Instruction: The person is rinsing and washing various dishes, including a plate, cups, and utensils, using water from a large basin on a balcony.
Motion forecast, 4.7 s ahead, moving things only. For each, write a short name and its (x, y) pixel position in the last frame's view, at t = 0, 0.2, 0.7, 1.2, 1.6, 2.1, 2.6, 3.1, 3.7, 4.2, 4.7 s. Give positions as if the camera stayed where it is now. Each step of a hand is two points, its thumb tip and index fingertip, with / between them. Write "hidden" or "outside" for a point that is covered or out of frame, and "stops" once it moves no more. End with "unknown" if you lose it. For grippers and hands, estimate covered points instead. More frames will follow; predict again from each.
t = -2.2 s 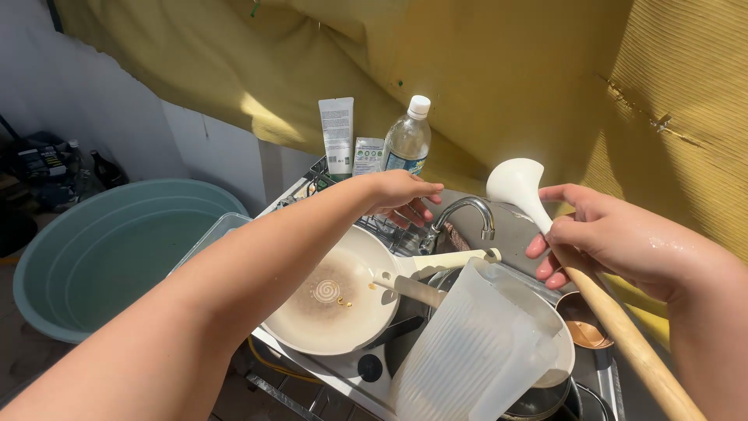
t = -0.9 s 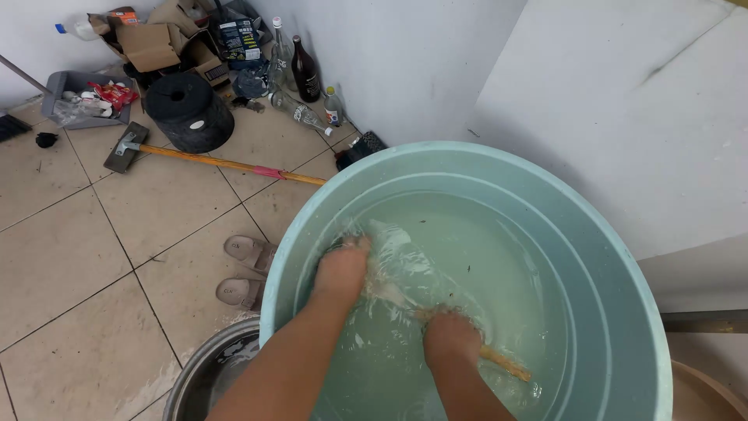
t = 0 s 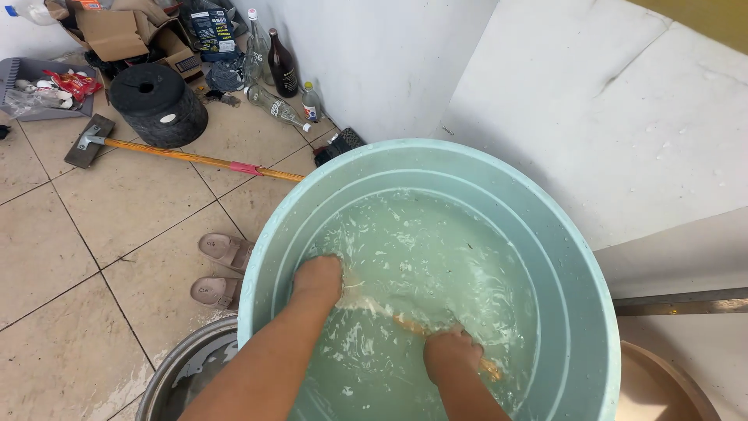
white ladle with wooden handle: (401, 319) (399, 304) (465, 256) outside hidden outside outside hidden hidden hidden hidden
left hand: (334, 282)/(333, 272) (340, 251)/(341, 243) (384, 173)/(392, 140) outside/(111, 377) unknown
right hand: (437, 352)/(439, 338) (432, 342)/(433, 330) (472, 271)/(473, 261) (517, 341)/(509, 289) unknown

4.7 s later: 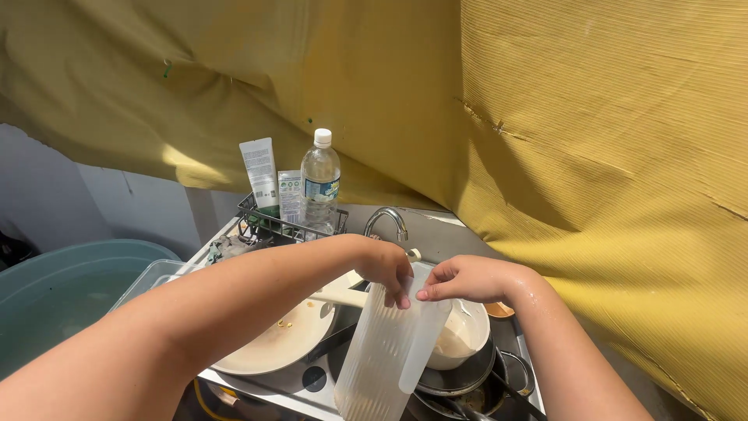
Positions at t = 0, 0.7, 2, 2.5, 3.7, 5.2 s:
translucent ribbed plastic pitcher: (390, 346) (451, 332) outside (65, 349) (93, 251) hidden
left hand: (404, 312)/(396, 304) (426, 236)/(415, 266) outside (42, 323)/(39, 333) (48, 311)/(67, 318) unknown
right hand: (421, 299)/(431, 298) (474, 222)/(452, 228) outside (52, 329)/(76, 306) (19, 313)/(13, 304) unknown

